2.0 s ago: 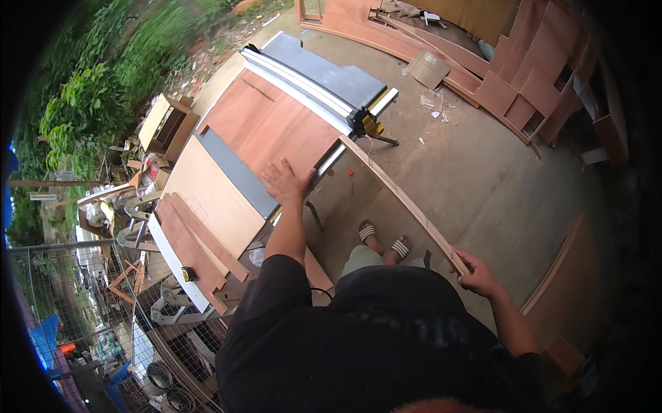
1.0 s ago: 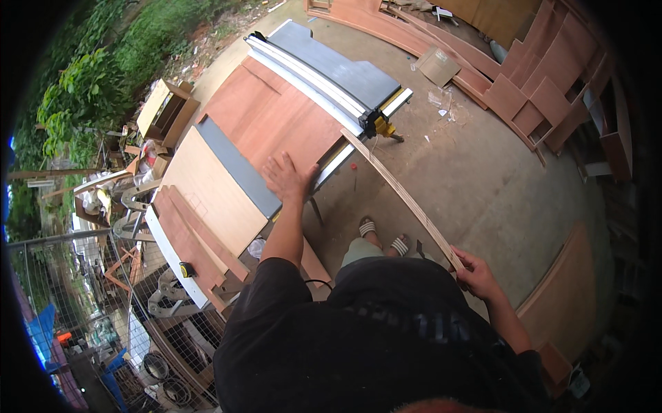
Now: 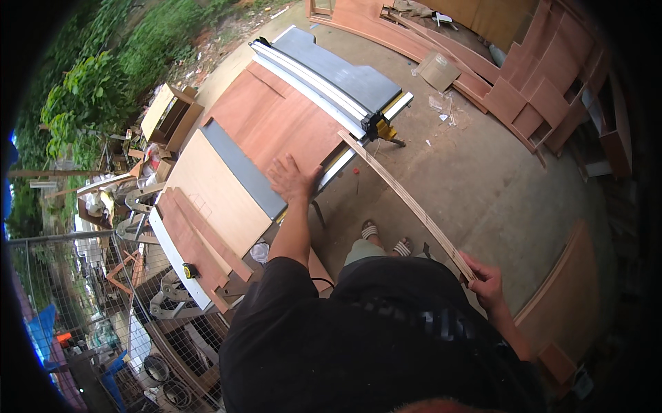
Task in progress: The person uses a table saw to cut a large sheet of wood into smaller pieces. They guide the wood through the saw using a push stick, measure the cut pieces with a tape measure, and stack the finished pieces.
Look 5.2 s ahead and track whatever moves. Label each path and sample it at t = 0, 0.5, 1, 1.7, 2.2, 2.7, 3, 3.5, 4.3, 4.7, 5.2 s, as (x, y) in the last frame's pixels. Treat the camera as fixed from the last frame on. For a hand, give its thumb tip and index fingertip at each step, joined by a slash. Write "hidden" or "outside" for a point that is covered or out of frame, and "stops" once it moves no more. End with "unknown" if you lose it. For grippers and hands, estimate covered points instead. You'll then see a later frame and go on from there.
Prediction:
large reddish plywood sheet: (271, 122) (272, 121) (272, 120) (268, 116) (264, 111) (259, 106) (256, 103) (249, 98) (243, 94) (240, 92) (236, 90)
plywood strip push stick: (409, 198) (411, 198) (411, 194) (400, 190) (394, 181) (384, 172) (378, 165) (368, 156) (358, 145) (351, 137) (344, 127)
right hand: (470, 284)/(464, 257) (471, 283)/(464, 256) (475, 277)/(466, 251) (468, 274)/(454, 248) (462, 263)/(448, 238) (454, 252)/(439, 228) (448, 244)/(434, 220) (440, 230)/(426, 208) (428, 218)/(413, 195) (419, 205)/(405, 183) (414, 189)/(401, 168)

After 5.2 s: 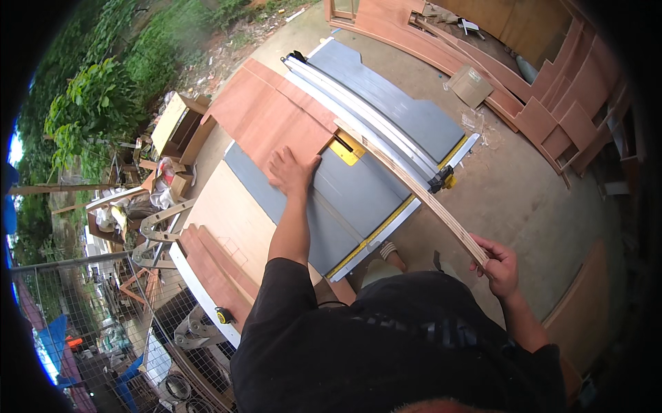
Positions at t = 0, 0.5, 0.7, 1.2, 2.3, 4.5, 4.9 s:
large reddish plywood sheet: (268, 116) (259, 113) (257, 114) (248, 109) (245, 112) (272, 229) (272, 229)
plywood strip push stick: (414, 185) (400, 173) (388, 163) (371, 153) (326, 122) (266, 257) (268, 248)
narrow plywood strip: hidden hidden (271, 91) (262, 91) (246, 93) hidden hidden
narrow plywood strip: (229, 264) (229, 264) (229, 264) (229, 264) (229, 264) (245, 248) (262, 235)
left hand: (318, 159)/(284, 148) (313, 152)/(279, 141) (310, 149)/(276, 139) (282, 138)/(255, 136) (238, 129)/(234, 146) (297, 306)/(281, 305) (332, 273)/(299, 283)
right hand: (484, 264)/(472, 238) (472, 249)/(466, 216) (469, 232)/(461, 202) (462, 210)/(449, 178) (467, 144)/(437, 117) (343, 299)/(333, 274) (497, 261)/(502, 250)

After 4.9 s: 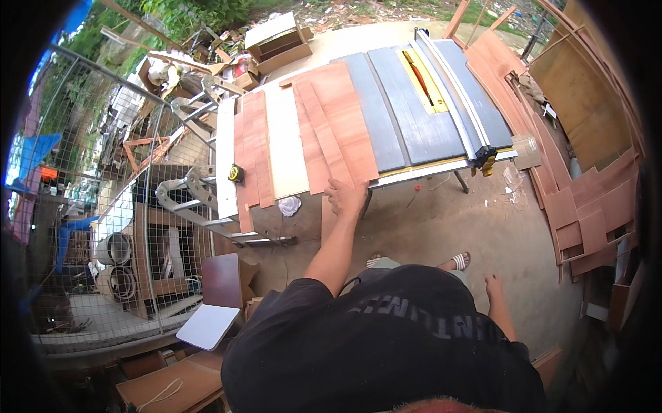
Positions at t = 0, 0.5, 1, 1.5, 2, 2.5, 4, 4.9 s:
left hand: (362, 186)/(328, 181) (343, 185)/(306, 192) (436, 224)/(429, 227) (410, 190)/(401, 188) (379, 158)/(371, 154) (439, 215)/(431, 219) (469, 61)/(455, 63) (471, 55)/(459, 62)
right hand: (486, 279)/(494, 275) (534, 289)/(536, 288) (552, 217)/(551, 214) (503, 162)/(497, 156) (430, 188)/(423, 181) (477, 173)/(470, 169) (423, 68)/(424, 68) (396, 67)/(400, 70)

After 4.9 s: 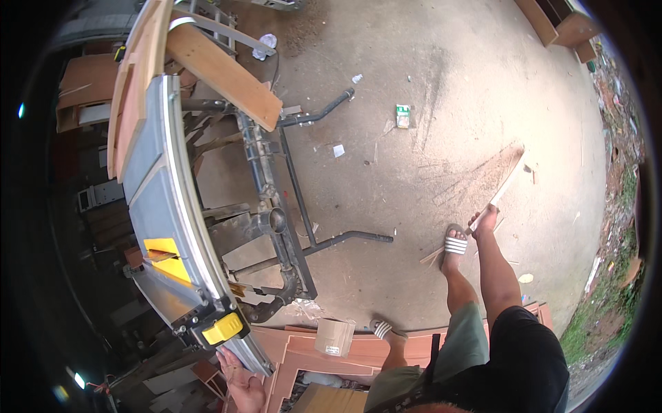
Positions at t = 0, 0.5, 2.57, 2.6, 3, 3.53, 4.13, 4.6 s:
narrow plywood strip: (498, 192) hidden (115, 220) (112, 211) (116, 176) (133, 141) (115, 138) (97, 142)
black and yellow tape measure: (120, 52) (120, 52) (120, 52) (120, 52) (120, 52) (120, 52) (122, 59) (94, 156)
left hand: (250, 375)/(229, 347) (255, 380)/(244, 364) (114, 219)/(122, 215) (115, 215)/(122, 212) (130, 183)/(135, 174) (125, 130)/(127, 117) (134, 65)/(136, 44) (104, 162)/(109, 145)
right hand: (488, 207)/(480, 212) (430, 393)/(496, 362) (134, 259)/(130, 244) (133, 254)/(130, 239) (125, 201)/(134, 201) (133, 164)/(141, 173) (122, 176)/(122, 182) (108, 162)/(115, 157)

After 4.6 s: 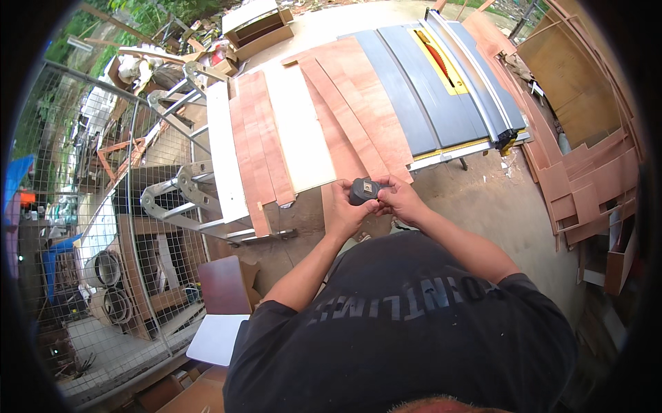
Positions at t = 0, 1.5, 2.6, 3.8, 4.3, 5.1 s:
black and yellow tape measure: (363, 191) (350, 197) (339, 199) (336, 200) (316, 188) (261, 179)
left hand: (376, 200)/(352, 183) (362, 197)/(355, 200) (349, 200)/(348, 199) (350, 198)/(344, 201) (326, 180)/(324, 183) (321, 165)/(302, 158)
right hand: (377, 189)/(372, 183) (392, 168)/(397, 171) (386, 177)/(393, 181) (386, 178)/(390, 182) (373, 192)/(383, 160) (401, 173)/(411, 152)

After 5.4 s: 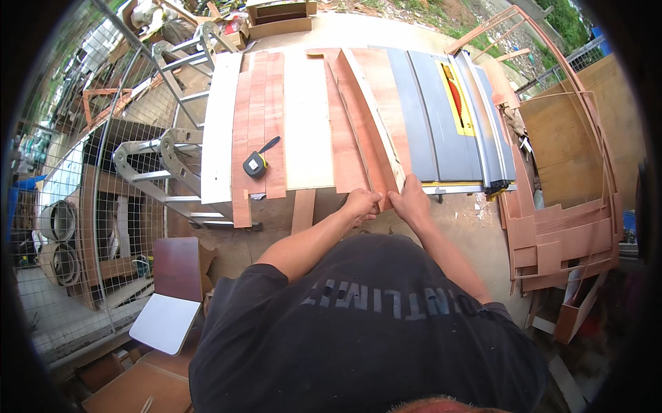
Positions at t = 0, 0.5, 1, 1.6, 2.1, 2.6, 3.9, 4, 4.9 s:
plywood strip push stick: (357, 129) (374, 122) (381, 126) (382, 125) (383, 125) (384, 125) (377, 121) (369, 118) (383, 123)
narrow plywood strip: hidden (364, 124) (364, 127) (363, 125) (363, 125) (365, 124) (359, 121) (352, 119) (367, 124)
left hand: (382, 193)/(377, 200) (381, 178)/(372, 174) (380, 171)/(367, 156) (380, 167)/(366, 155) (379, 167)/(365, 155) (375, 162)/(364, 149) (381, 161)/(354, 148) (381, 160)/(357, 150) (381, 158)/(372, 145)
right hand: (392, 194)/(407, 185) (385, 211)/(400, 179) (388, 211)/(397, 180) (385, 209)/(395, 181) (386, 206)/(395, 177) (387, 202)/(396, 175) (384, 200)/(389, 178) (387, 193)/(391, 175) (382, 204)/(404, 167)

